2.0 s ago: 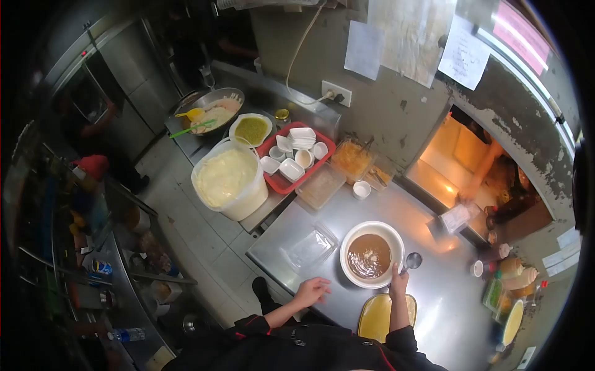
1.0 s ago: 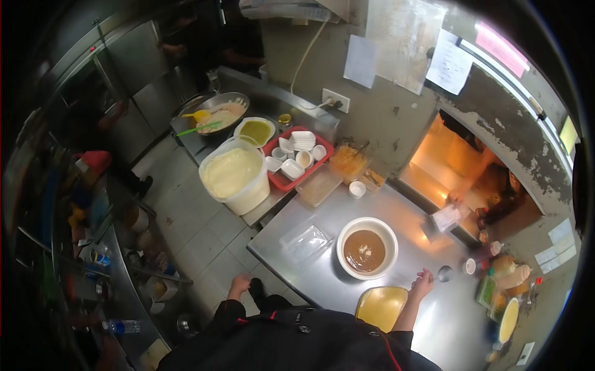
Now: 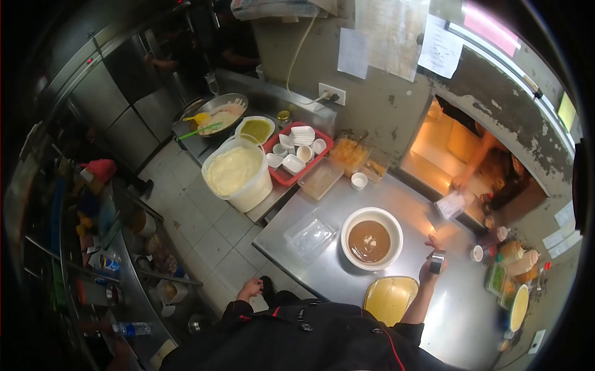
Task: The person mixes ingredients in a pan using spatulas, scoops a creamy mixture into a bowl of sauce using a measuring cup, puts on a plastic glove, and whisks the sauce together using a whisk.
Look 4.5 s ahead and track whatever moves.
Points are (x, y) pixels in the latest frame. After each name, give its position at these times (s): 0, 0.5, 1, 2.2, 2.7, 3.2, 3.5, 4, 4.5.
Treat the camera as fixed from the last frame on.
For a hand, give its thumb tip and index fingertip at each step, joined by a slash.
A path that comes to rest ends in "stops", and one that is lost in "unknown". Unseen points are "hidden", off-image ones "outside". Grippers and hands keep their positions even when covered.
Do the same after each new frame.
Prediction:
metal measuring cup: (437, 262) (463, 253) (436, 260) (444, 284) (408, 353) outside outside outside outside
left hand: (262, 284)/(262, 282) (254, 286)/(255, 283) (260, 286)/(262, 283) (254, 289)/(259, 289) (269, 279)/(268, 278) (295, 293)/(294, 291) (316, 314)/(316, 312) outside outside
right hand: (433, 248)/(432, 238) (451, 249)/(456, 240) (436, 251)/(442, 240) (428, 289)/(427, 290) (394, 353)/(395, 356) outside outside outside outside

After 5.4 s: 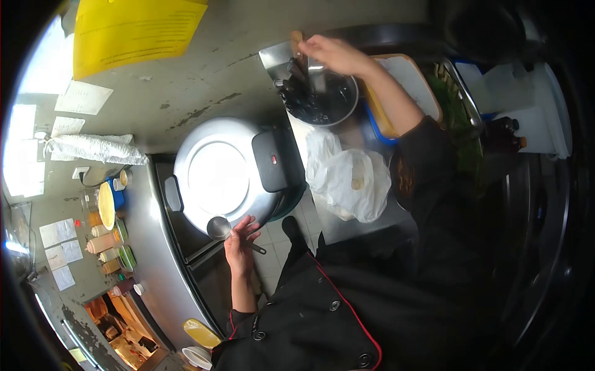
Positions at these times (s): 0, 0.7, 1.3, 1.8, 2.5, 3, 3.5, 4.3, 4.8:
metal measuring cup: (219, 228) (216, 215) (216, 205) (226, 194) (311, 214) (282, 225) (285, 234) (295, 261) (270, 279)
wooden-handled metal utensil: (299, 52) (344, 72) (328, 49) stops
left hand: (231, 229)/(248, 218) (226, 215)/(244, 205) (227, 205)/(244, 195) (236, 195)/(251, 174) (253, 183)/(292, 152) (222, 230)/(254, 171) (209, 243)/(230, 181) (217, 251)/(237, 190) (208, 272)/(219, 215)
right hand: (299, 50)/(308, 46) (356, 61)/(352, 53) (328, 71)/(329, 67) (288, 167)/(294, 166) (320, 237)/(320, 231) (313, 231)/(319, 224) (321, 244)/(327, 238) (332, 267)/(334, 258) (302, 285)/(312, 276)

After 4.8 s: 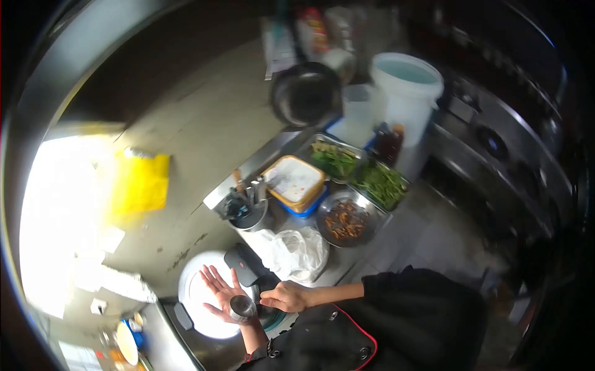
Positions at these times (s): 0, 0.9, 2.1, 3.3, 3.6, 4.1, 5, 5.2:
metal measuring cup: (243, 307) outside hidden hidden hidden hidden hidden hidden
left hand: (200, 305)/(200, 272) outside unknown
right hand: (262, 302)/(274, 302) outside unknown

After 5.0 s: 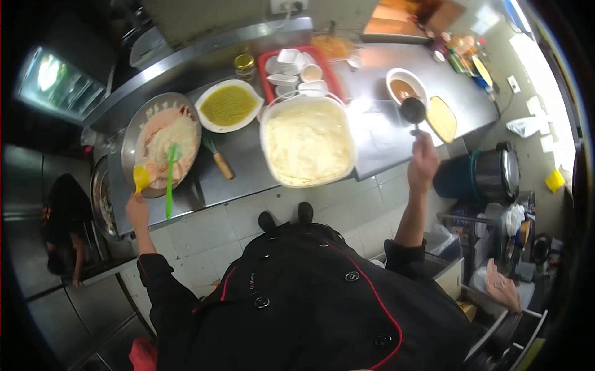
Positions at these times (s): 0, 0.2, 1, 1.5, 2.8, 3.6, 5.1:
metal measuring cup: (414, 111) (388, 137) hidden hidden hidden hidden hidden
yellow plastic measuring cup: (141, 175) (144, 168) (151, 178) (138, 177) (136, 167) (137, 163) (131, 160)
green spatula: (170, 179) (170, 179) (170, 179) (168, 177) (155, 166) (158, 162) (172, 162)
left hand: (138, 194)/(139, 196) (139, 187)/(139, 191) (143, 194)/(147, 201) (136, 193)/(144, 201) (131, 182)/(133, 191) (133, 183)/(132, 189) (128, 181)/(130, 187)
right hand: (420, 137)/(415, 135) (396, 147)/(398, 146) (348, 85)/(350, 73) (163, 206)/(170, 189) (177, 207)/(165, 185) (180, 203)/(167, 182) (182, 183)/(182, 188)

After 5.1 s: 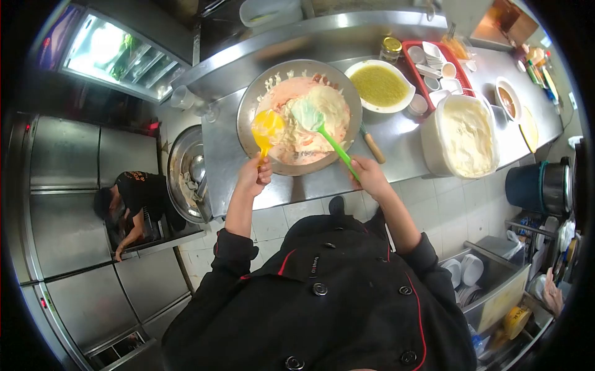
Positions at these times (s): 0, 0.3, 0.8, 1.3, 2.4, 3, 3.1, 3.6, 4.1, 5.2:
yellow plastic measuring cup: (268, 126) (274, 126) (272, 125) (280, 123) (259, 132) (275, 133) (276, 133) (280, 135) (279, 138) (271, 123)
green spatula: (325, 135) (316, 128) (314, 124) (293, 152) (328, 124) (329, 132) (327, 130) (316, 132) (303, 131) (320, 124)
right hand: (351, 161)/(345, 166) (340, 157)/(339, 149) (341, 159)/(340, 157) (326, 175)/(329, 175) (360, 162)/(357, 144) (364, 171)/(358, 151) (362, 172)/(354, 153) (359, 173)/(347, 152) (350, 170)/(336, 151) (352, 168)/(345, 144)

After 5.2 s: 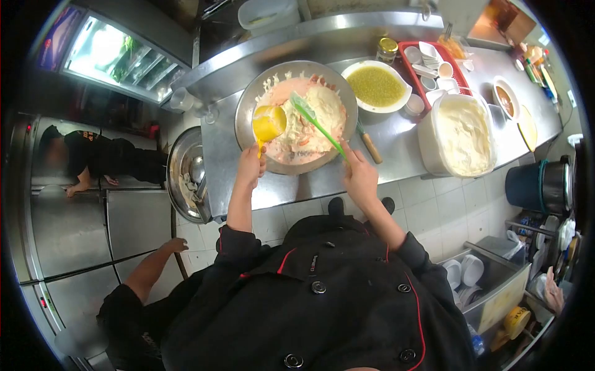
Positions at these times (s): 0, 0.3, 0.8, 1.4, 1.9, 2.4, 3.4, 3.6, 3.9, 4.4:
green spatula: (316, 123) (299, 132) (318, 114) (296, 107) (309, 107) (318, 109) (286, 152) (293, 145) (321, 126) (321, 130)
left hand: (256, 142)/(265, 150) (260, 144)/(268, 152) (260, 141)/(267, 152) (257, 135)/(263, 143) (256, 137)/(261, 144) (258, 140)/(263, 149) (260, 147)/(265, 150) (262, 147)/(267, 151) (261, 145)/(266, 154) (263, 150)/(269, 162)
right hand: (348, 167)/(341, 144) (346, 170)/(330, 148) (355, 153)/(343, 131) (340, 143)/(327, 122) (348, 143)/(335, 121) (352, 144)/(341, 123) (339, 176)/(321, 161) (340, 173)/(327, 156) (352, 158)/(345, 143) (353, 158)/(347, 144)

